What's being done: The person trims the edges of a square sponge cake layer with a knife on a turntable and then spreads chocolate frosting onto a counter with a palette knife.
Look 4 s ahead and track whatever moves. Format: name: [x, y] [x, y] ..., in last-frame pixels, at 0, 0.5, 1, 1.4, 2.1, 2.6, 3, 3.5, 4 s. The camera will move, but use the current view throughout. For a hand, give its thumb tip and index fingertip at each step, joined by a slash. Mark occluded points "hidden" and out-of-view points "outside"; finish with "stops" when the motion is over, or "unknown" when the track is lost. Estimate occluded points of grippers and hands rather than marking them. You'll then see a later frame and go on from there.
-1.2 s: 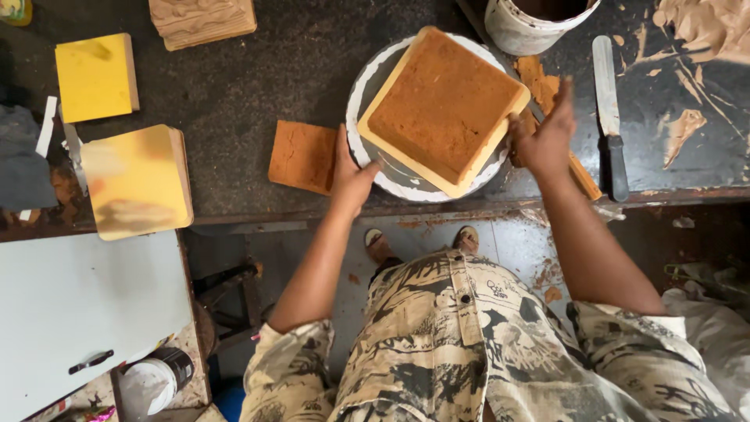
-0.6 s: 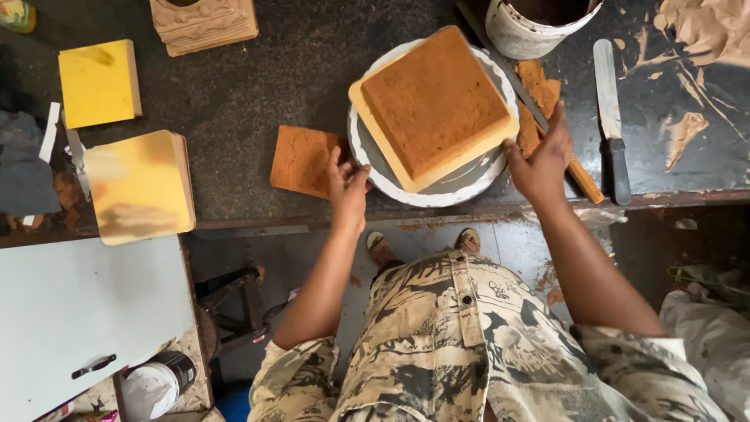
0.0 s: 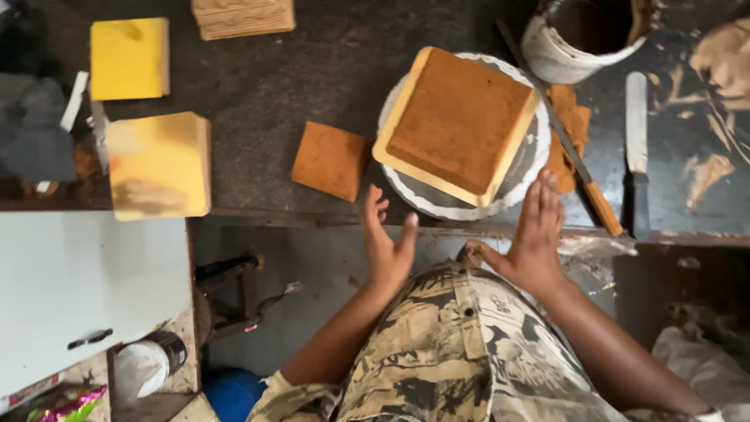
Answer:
black-handled palette knife: [637, 154] [637, 154] [675, 141] [654, 153] [732, 114] outside [714, 212] [706, 195] [742, 209]
long wooden-handled knife: [561, 135] [561, 135] [561, 135] [561, 135] [561, 135] [561, 135] [561, 135] [509, 148] [490, 147]
left hand: [414, 215]/[373, 188] [343, 257]/[303, 228] [489, 259]/[503, 234] [637, 264]/[639, 246] outside outside [668, 290]/[662, 275] [547, 249]/[543, 216] [529, 239]/[535, 201]
right hand: [466, 237]/[528, 175] [328, 303]/[293, 242] [627, 169]/[646, 155] [654, 195]/[666, 176] [737, 133]/[740, 150] outside [718, 255]/[722, 235] [738, 241]/[726, 212] outside

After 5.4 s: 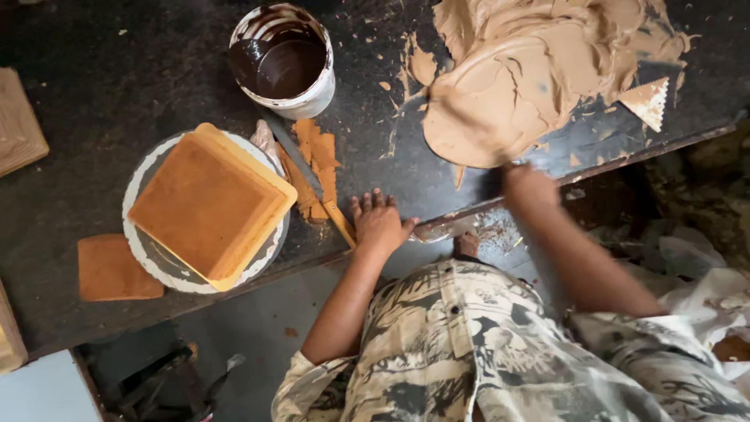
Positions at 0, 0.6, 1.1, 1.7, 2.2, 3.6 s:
black-handled palette knife: [487, 143] [514, 125] [535, 144] [544, 89] [443, 105] [444, 166]
left hand: [416, 221]/[390, 195] [410, 216]/[381, 190] [407, 220]/[378, 199] [402, 225]/[379, 207] [458, 166]/[463, 166] [394, 239]/[388, 234]
right hand: [515, 182]/[519, 177] [530, 158]/[525, 144] [559, 176]/[554, 159] [555, 96]/[556, 106] [454, 126]/[461, 139] [504, 18]/[494, 23]

